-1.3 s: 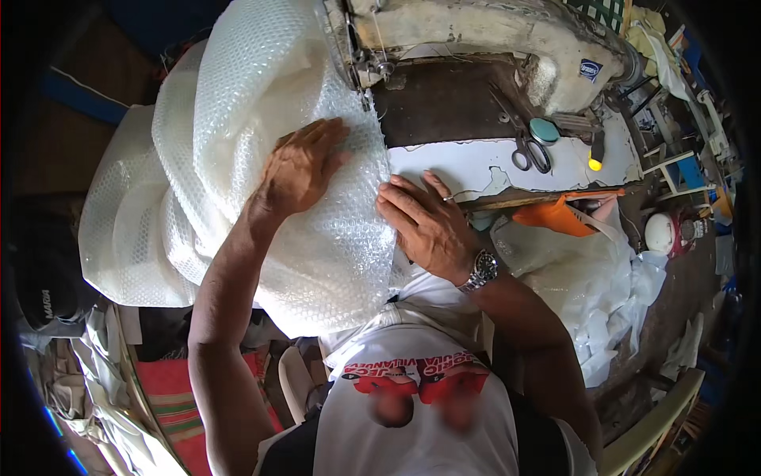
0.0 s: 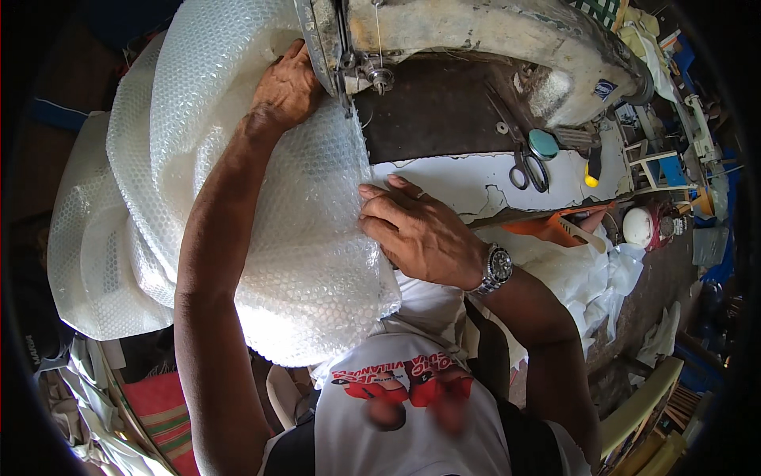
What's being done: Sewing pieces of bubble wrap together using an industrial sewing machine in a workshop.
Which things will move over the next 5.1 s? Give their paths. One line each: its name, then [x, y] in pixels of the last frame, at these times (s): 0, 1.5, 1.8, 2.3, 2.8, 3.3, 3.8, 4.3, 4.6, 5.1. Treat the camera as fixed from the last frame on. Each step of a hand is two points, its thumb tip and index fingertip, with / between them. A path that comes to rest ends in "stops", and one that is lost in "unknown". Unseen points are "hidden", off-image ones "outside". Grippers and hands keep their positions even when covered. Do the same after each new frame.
large translucent bubble wrap sheet: [244, 184] [251, 185] [225, 181] [215, 135] [225, 148] [217, 178] [222, 173] [222, 183] [228, 176] [233, 183]
left hand: [314, 83]/[333, 56] [162, 133]/[160, 118] [173, 242]/[151, 226] [158, 166]/[144, 151] [140, 139]/[142, 125] [330, 270]/[316, 202] [308, 249]/[323, 203] [379, 271]/[349, 252] [364, 257]/[357, 250] [370, 263]/[363, 263]
right hand: [383, 237]/[367, 226] [372, 157]/[359, 133] [383, 288]/[393, 250] [322, 324]/[315, 315] [355, 270]/[358, 237] [347, 299]/[347, 296] [364, 311]/[385, 303] [365, 304]/[379, 303] [389, 317]/[398, 305] [403, 148]/[364, 132]

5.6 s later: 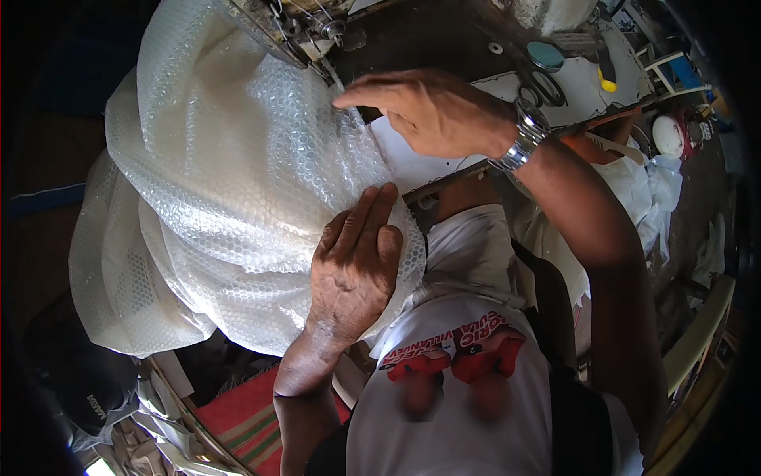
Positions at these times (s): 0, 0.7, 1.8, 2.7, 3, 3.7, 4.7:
large translucent bubble wrap sheet: [244, 190] [243, 206] [258, 204] [259, 221] [255, 228] [245, 200] [219, 195]
left hand: [385, 233]/[384, 239] [385, 233]/[382, 217] [294, 61]/[303, 45] [268, 66]/[270, 53] [257, 58]/[258, 46] [140, 207]/[115, 207] [122, 193]/[112, 194]
right hand: [396, 114]/[351, 107] [413, 178]/[375, 164] [385, 216]/[384, 204] [372, 203]/[367, 175] [352, 190]/[348, 155] [406, 206]/[402, 192] [391, 281]/[384, 275]

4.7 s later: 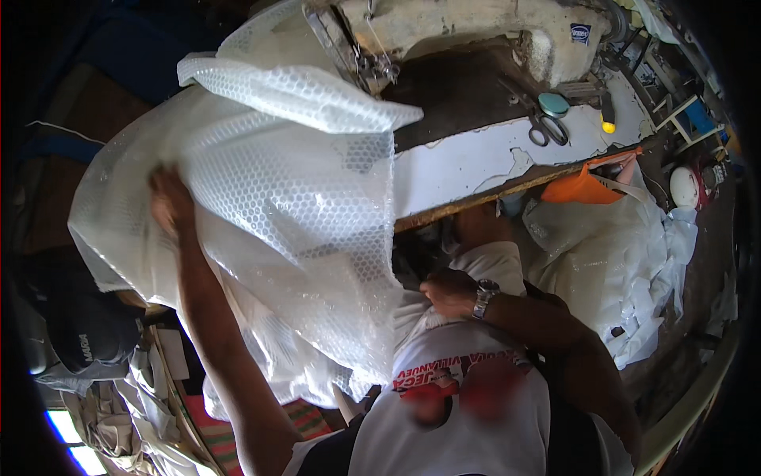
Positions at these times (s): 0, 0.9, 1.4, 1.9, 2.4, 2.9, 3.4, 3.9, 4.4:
large translucent bubble wrap sheet: [262, 202] [284, 226] [270, 199] [286, 195] [279, 196] [288, 193] [288, 202] [292, 200] [284, 206]
left hand: [176, 171]/[166, 170] [342, 148]/[308, 101] [371, 206]/[333, 150] [380, 219]/[395, 198] [395, 230]/[406, 202] [406, 230]/[411, 204] [406, 231]/[410, 205] [402, 231]/[409, 204] [398, 233]/[404, 205]
right hand: [408, 303]/[401, 298] [425, 306]/[455, 304] [434, 317]/[453, 313] [435, 316]/[452, 310] [463, 247]/[446, 229] [429, 155]/[398, 140] [438, 182]/[408, 162] [451, 200]/[421, 179] [451, 214]/[419, 198]

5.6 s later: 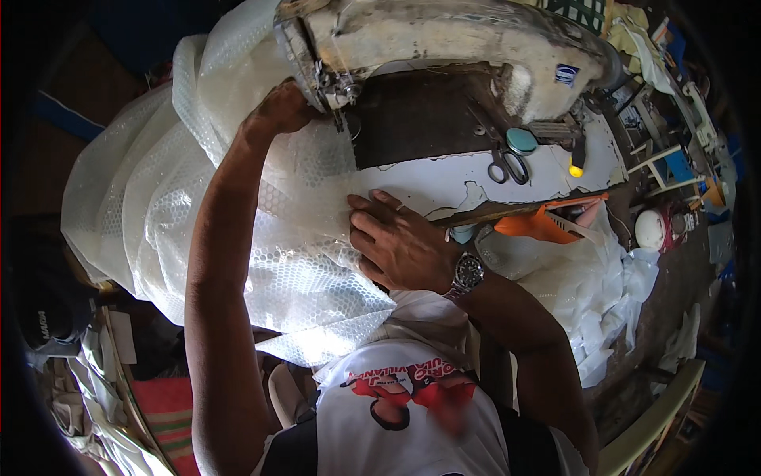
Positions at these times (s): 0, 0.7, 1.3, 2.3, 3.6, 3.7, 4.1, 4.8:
large translucent bubble wrap sheet: [262, 202] [267, 202] [269, 195] [231, 200] [212, 194] [214, 181] [214, 191] [233, 191]
left hand: [325, 112]/[329, 93] [315, 102]/[322, 79] [303, 87]/[311, 68] [177, 214]/[148, 211] [337, 175]/[344, 134] [321, 181]/[333, 157] [324, 196]/[338, 181] [356, 246]/[345, 195]
right hand: [361, 261]/[359, 239] [357, 263]/[358, 230] [366, 237]/[353, 207] [396, 232]/[390, 206] [338, 283]/[340, 262] [344, 287]/[342, 271] [370, 290]/[373, 286] [376, 226]/[367, 202]

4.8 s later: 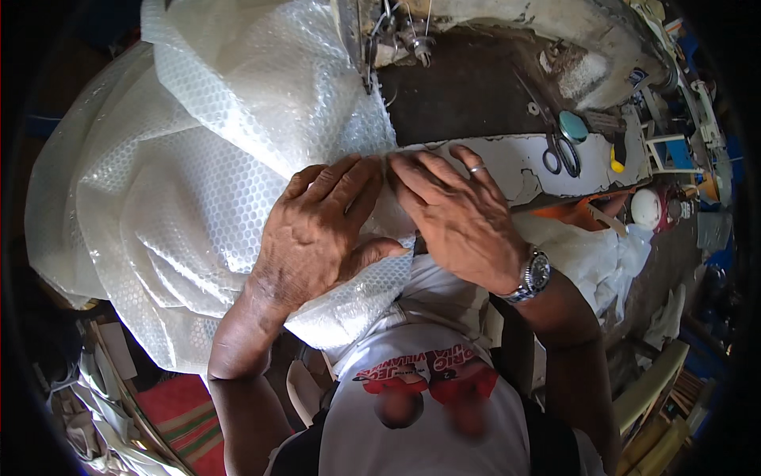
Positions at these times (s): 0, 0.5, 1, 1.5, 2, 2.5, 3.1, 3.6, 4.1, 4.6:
large translucent bubble wrap sheet: [226, 178] [208, 193] [211, 207] [197, 205] [186, 190] [184, 174] [184, 185] [176, 166] [176, 159] [187, 181]
left hand: [397, 244]/[380, 178] [398, 255]/[380, 173] [398, 249]/[377, 171] [401, 235]/[366, 146] [335, 43]/[333, 24] [340, 69]/[343, 50] [325, 43]/[333, 28] [317, 23]/[330, 10] [319, 15]/[326, 5] [328, 13]/[332, 2]
right hand: [417, 215]/[403, 184] [410, 140]/[378, 116] [428, 152]/[383, 126] [411, 204]/[396, 173] [416, 202]/[388, 181] [410, 218]/[386, 181] [408, 189]/[386, 151] [396, 162]/[380, 120] [389, 152]/[382, 108] unknown

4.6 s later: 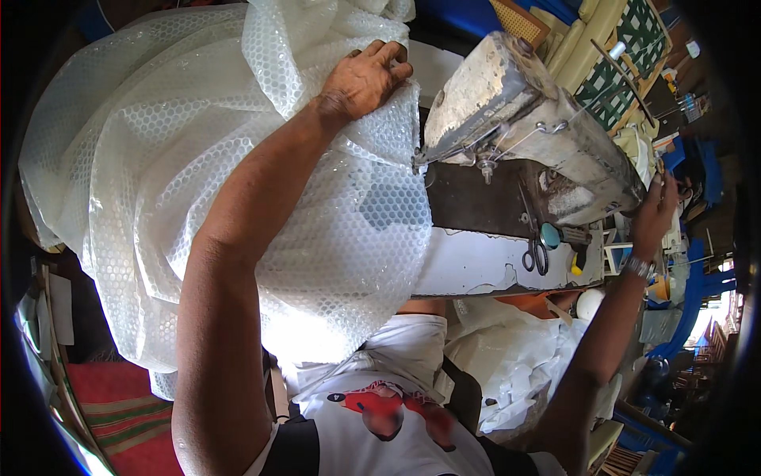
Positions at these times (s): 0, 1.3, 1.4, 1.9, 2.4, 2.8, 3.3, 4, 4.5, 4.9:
large translucent bubble wrap sheet: [208, 173] [228, 169] [228, 167] [225, 175] [232, 219] [225, 263] [237, 215] [259, 190] [280, 218] [263, 212]
left hand: [398, 83]/[405, 74] [381, 169]/[398, 159] [377, 174]/[396, 165] [384, 174]/[402, 163] [173, 228]/[135, 191] [185, 204]/[160, 186] [120, 144]/[118, 138] [263, 48]/[280, 30] [305, 273]/[297, 243] [280, 113]/[313, 86]
right hand: [653, 180]/[661, 172] [633, 166]/[625, 168] [636, 170]/[628, 168] [617, 230]/[614, 226] [347, 368]/[327, 354] [366, 374]/[359, 371] [411, 340]/[410, 324] [383, 328]/[396, 296] [293, 212]/[311, 166] [267, 202]/[303, 146]

